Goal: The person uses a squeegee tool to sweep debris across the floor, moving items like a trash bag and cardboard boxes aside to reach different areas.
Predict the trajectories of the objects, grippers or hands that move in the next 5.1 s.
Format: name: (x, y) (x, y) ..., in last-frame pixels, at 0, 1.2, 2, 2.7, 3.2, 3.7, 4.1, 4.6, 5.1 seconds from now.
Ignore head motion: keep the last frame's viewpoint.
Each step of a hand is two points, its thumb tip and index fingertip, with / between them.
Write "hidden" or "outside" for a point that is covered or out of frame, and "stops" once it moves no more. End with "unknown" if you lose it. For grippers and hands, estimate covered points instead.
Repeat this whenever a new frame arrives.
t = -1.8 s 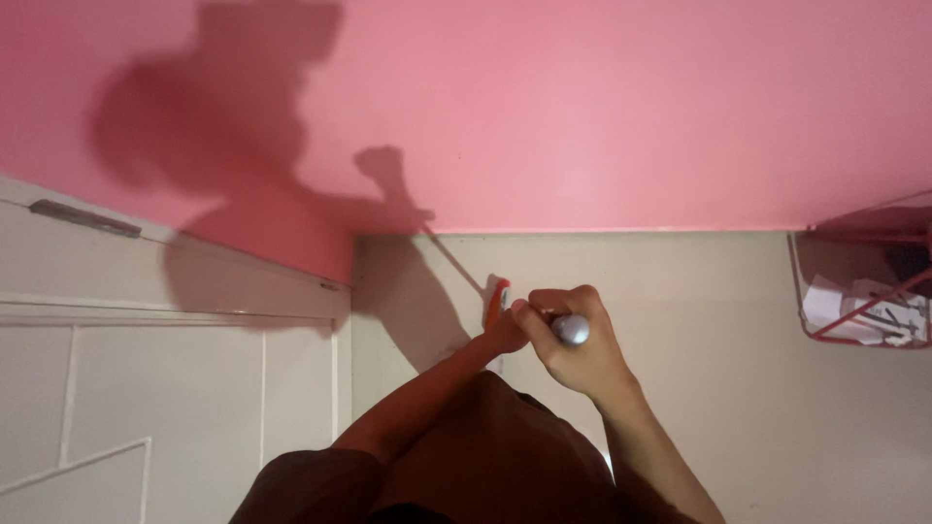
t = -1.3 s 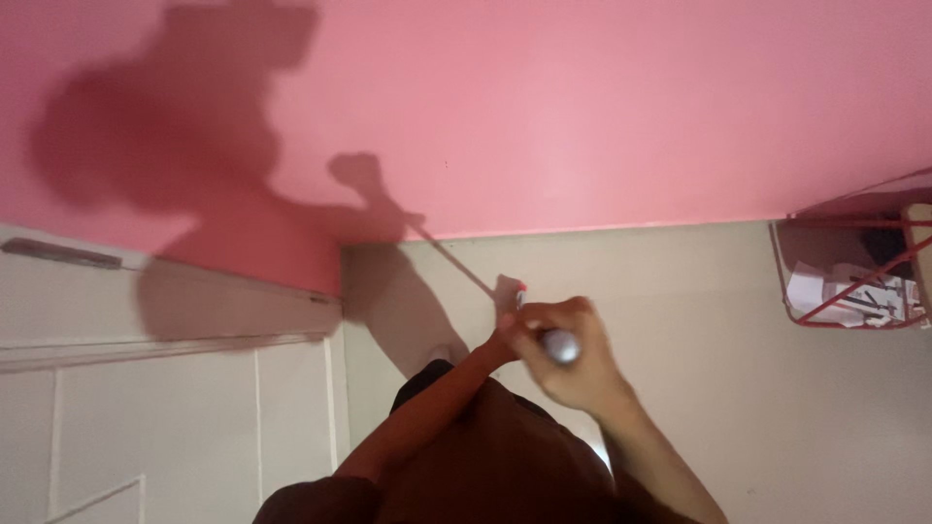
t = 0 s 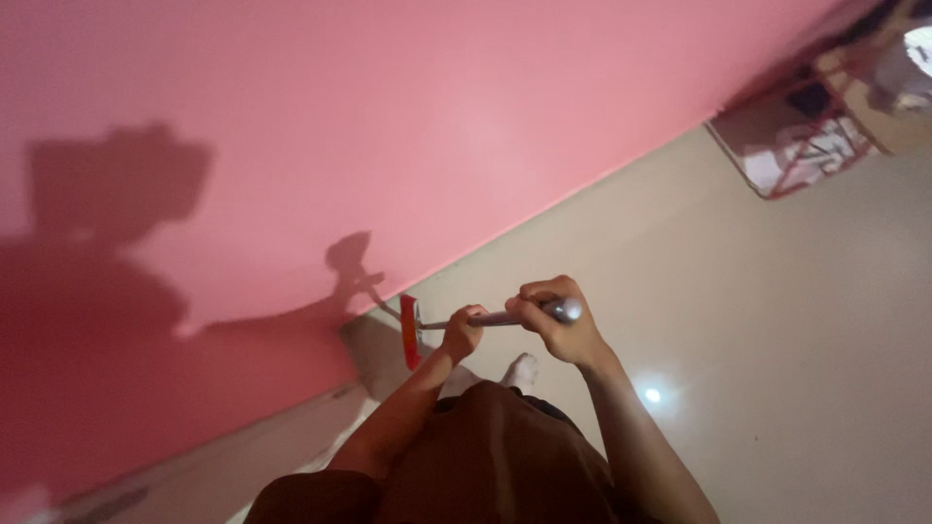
red-headed squeegee broom with gray handle: (492, 319) (697, 318) (658, 280) (743, 295) (815, 290) (719, 291) (783, 308) (858, 320) outside
left hand: (478, 321)/(486, 320) (634, 317)/(643, 320) (602, 292)/(609, 300) (720, 284)/(712, 286) (746, 300)/(738, 299) (653, 288)/(658, 278) (703, 306)/(700, 303) (797, 322)/(787, 323) (904, 319)/(876, 326)
right hand: (513, 304)/(543, 329) (880, 323)/(869, 360) (776, 238)/(770, 282) (828, 207)/(816, 257) outside (882, 293)/(867, 329) outside outside outside

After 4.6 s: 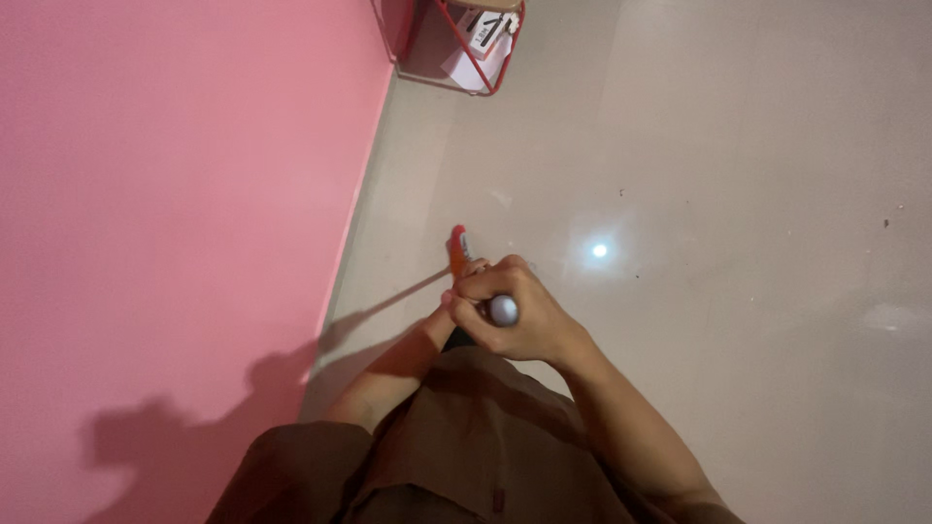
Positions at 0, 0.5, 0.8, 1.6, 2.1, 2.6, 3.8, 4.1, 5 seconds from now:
red-headed squeegee broom with gray handle: (486, 294) (529, 212) (560, 190) (556, 157) (611, 121) (653, 104) outside (797, 20) outside
left hand: (506, 267)/(505, 269) (552, 216)/(546, 231) (546, 202)/(531, 221) (552, 184)/(549, 190) (622, 146)/(620, 152) (600, 150)/(600, 149) (788, 13)/(779, 30) (729, 72)/(700, 91) (680, 56)/(668, 58)
right hand: (449, 300)/(480, 328) (472, 234)/(494, 254) (610, 155)/(649, 173) (561, 86)/(579, 103) (581, 97)/(598, 116) (750, 19)/(784, 41) outside outside outside

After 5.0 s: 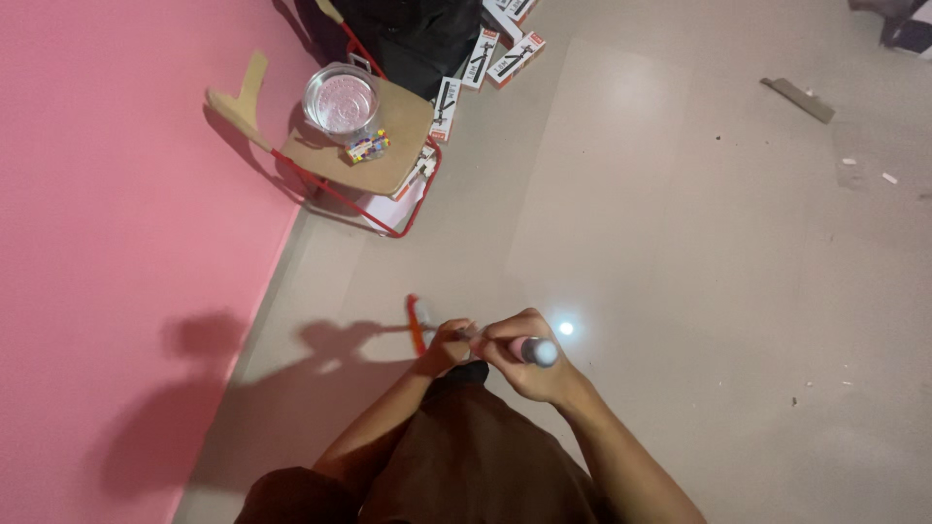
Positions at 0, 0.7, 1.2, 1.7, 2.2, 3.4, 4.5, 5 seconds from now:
red-headed squeegee broom with gray handle: (473, 338) (499, 273) (446, 280) (536, 204) (599, 149) (580, 144) (582, 78) (567, 68)
left hand: (480, 341)/(469, 341) (508, 297)/(503, 299) (437, 299)/(430, 300) (511, 230)/(511, 232) (590, 184)/(578, 192) (562, 186)/(552, 186) (547, 126)/(542, 130) (539, 113)/(535, 113)
right hand: (478, 345)/(482, 357) (467, 279)/(503, 286) (478, 240)/(505, 251) (577, 137)/(591, 158) (628, 87)/(630, 91) (628, 65)/(659, 78) outside outside

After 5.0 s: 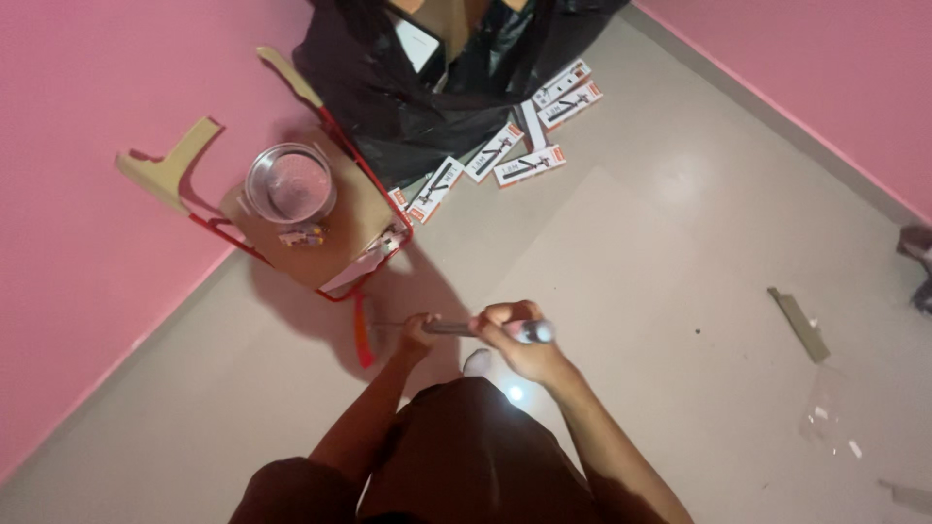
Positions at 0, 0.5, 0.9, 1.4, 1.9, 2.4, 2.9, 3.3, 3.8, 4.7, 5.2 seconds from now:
red-headed squeegee broom with gray handle: (449, 327) (512, 287) (535, 288) (464, 294) (546, 230) (647, 186) (708, 191) (605, 202) (650, 179) (818, 192) (761, 188)
left hand: (440, 319)/(439, 315) (515, 286)/(510, 286) (533, 288)/(524, 299) (435, 303)/(431, 296) (507, 245)/(503, 244) (618, 204)/(608, 203) (656, 201)/(642, 209) (553, 224)/(541, 222) (592, 213)/(591, 202) (752, 225)/(731, 223) (686, 215)/(672, 202)
right hand: (470, 326)/(499, 347) (516, 277)/(551, 300) (542, 274)/(573, 302) (516, 263)/(513, 272) (616, 173)/(631, 202) (734, 122)/(778, 152) (812, 140)/(850, 172) (706, 153)/(725, 179) (762, 103)/(779, 131) outside outside/(925, 156)

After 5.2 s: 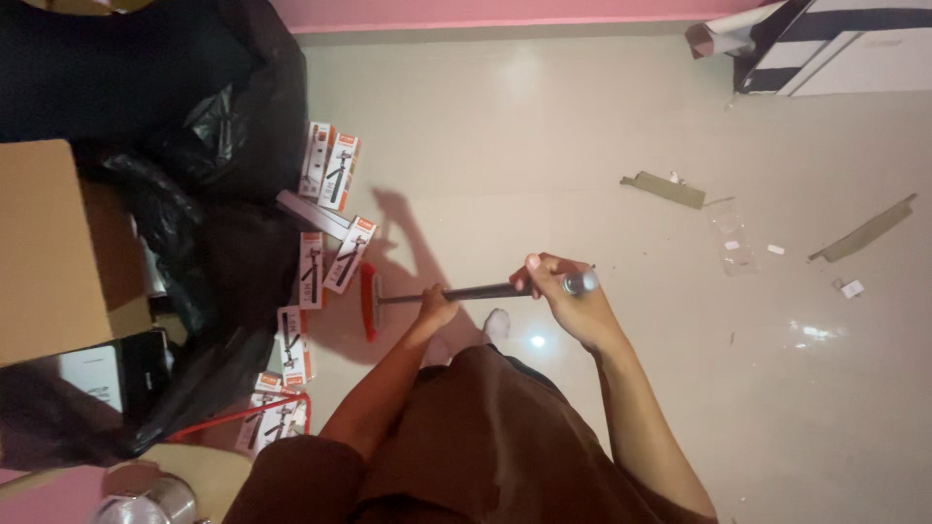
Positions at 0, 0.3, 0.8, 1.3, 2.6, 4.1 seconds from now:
red-headed squeegee broom with gray handle: (475, 293) (514, 281) (550, 279) (535, 240) (590, 127) (548, 133)
left hand: (464, 294)/(447, 284) (495, 275)/(482, 280) (564, 263)/(556, 270) (539, 242)/(525, 247) (562, 168)/(557, 177) (518, 148)/(517, 141)
right hand: (535, 257)/(528, 289) (578, 242)/(560, 280) (522, 306)/(505, 249) (525, 252)/(516, 231) (629, 19)/(623, 47) (605, 93)/(601, 114)

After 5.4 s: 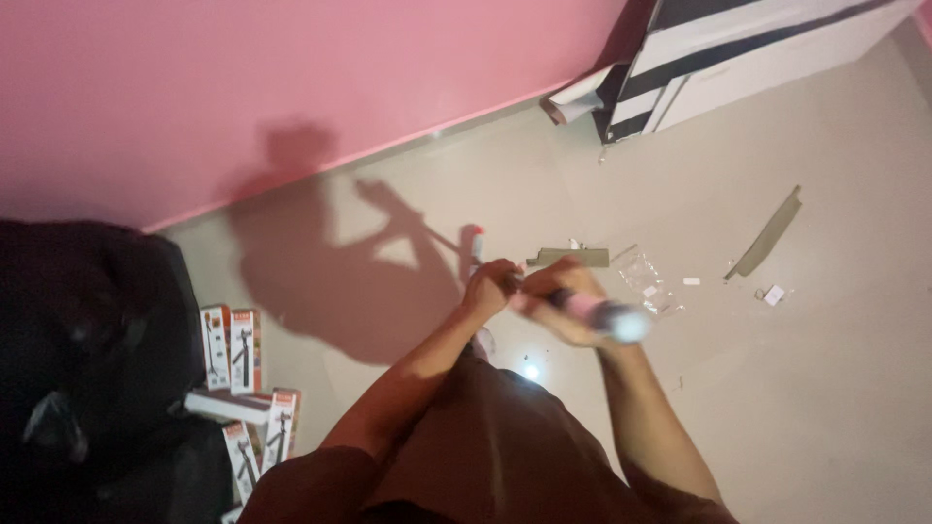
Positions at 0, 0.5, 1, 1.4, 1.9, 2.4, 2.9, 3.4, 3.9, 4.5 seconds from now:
red-headed squeegee broom with gray handle: (521, 287) (463, 262) (531, 248) (613, 249) (685, 264) (724, 223) (623, 203) (705, 203) (800, 235) (823, 211)
short cardboard strip: (571, 258) (571, 258) (571, 258) (571, 258) (648, 238) (700, 218) (700, 218) (700, 218) (782, 195) outside
clear plastic wrapper: (647, 282) (647, 282) (647, 282) (647, 282) (647, 282) (647, 282) (647, 282) (647, 282) (888, 174) outside
left hand: (517, 284)/(521, 275) (449, 262)/(446, 260) (514, 244)/(501, 254) (591, 259)/(581, 263) (659, 272)/(656, 277) (684, 224)/(679, 229) (586, 219)/(577, 216) (663, 223)/(654, 228) (748, 252)/(740, 250) (766, 223)/(750, 224)
right hand: (518, 305)/(524, 306) (501, 248)/(503, 270) (576, 225)/(577, 244) (670, 207)/(671, 239) (725, 239)/(720, 240) (808, 199)/(817, 240) (703, 175)/(715, 200) (802, 162)/(790, 176) (874, 187)/(877, 209) outside

